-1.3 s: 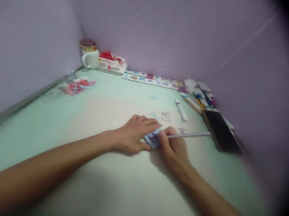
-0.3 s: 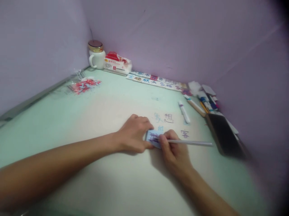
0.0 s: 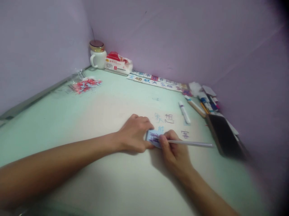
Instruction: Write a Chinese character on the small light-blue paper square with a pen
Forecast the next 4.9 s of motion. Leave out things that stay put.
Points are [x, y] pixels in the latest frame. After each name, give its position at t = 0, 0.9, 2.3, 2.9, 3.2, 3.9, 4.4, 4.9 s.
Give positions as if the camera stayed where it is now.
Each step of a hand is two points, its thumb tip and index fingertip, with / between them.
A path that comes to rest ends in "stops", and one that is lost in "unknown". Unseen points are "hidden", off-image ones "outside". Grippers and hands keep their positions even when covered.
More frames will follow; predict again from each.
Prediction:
long thin silver pen: [184, 143] [184, 144] [190, 146] [186, 144] [186, 145] [186, 145] [185, 146] [185, 147]

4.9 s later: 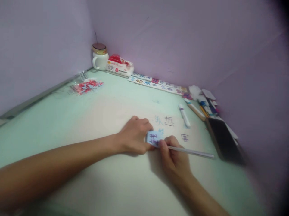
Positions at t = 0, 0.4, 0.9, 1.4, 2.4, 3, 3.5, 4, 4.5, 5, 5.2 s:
long thin silver pen: [185, 150] [187, 149] [190, 146] [196, 144] [188, 141] [187, 141] [186, 141] [185, 140] stops
left hand: [156, 147]/[152, 134] [155, 148]/[152, 134] [154, 147]/[154, 133] [158, 154]/[157, 132] [154, 149]/[155, 140] [154, 149]/[154, 139] [152, 148]/[155, 139] [153, 149]/[154, 139] [154, 150]/[156, 138] stops
right hand: [162, 141]/[163, 150] [164, 140]/[164, 150] [167, 139]/[165, 146] [170, 137]/[168, 144] [163, 137]/[163, 145] [163, 136]/[164, 144] [162, 136]/[163, 145] [162, 134]/[164, 146] stops

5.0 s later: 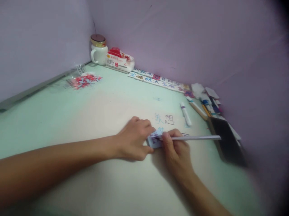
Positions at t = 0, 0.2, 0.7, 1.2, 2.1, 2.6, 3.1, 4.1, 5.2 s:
long thin silver pen: [188, 138] [188, 139] [186, 139] [189, 140] [194, 138] [190, 141] [189, 140] [189, 141] [190, 134]

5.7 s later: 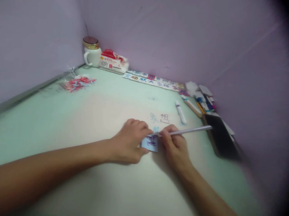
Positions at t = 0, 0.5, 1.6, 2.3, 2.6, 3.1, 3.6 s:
long thin silver pen: [181, 131] [181, 131] [180, 131] [181, 133] [182, 136] [181, 138] [181, 140]
right hand: [164, 130]/[163, 139] [162, 130]/[162, 140] [161, 131]/[162, 141] [162, 131]/[163, 141] [161, 133]/[164, 143] stops

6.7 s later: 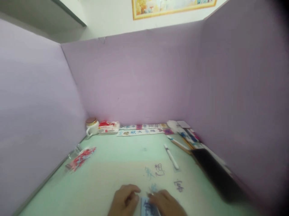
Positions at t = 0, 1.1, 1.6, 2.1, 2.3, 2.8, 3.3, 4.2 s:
long thin silver pen: hidden outside outside [184, 211] [181, 207] [176, 199] [176, 198] [180, 199]
left hand: [136, 195]/[139, 193] outside/[149, 194] outside/[149, 193] outside/[148, 197] outside/[147, 196] outside/[144, 200] outside/[143, 200] outside/[145, 199]
right hand: [151, 213]/[146, 203] outside/[150, 196] [155, 215]/[150, 195] [161, 202]/[154, 199] [159, 201]/[153, 200] [155, 196]/[154, 196] [157, 194]/[159, 198] [161, 192]/[161, 192]

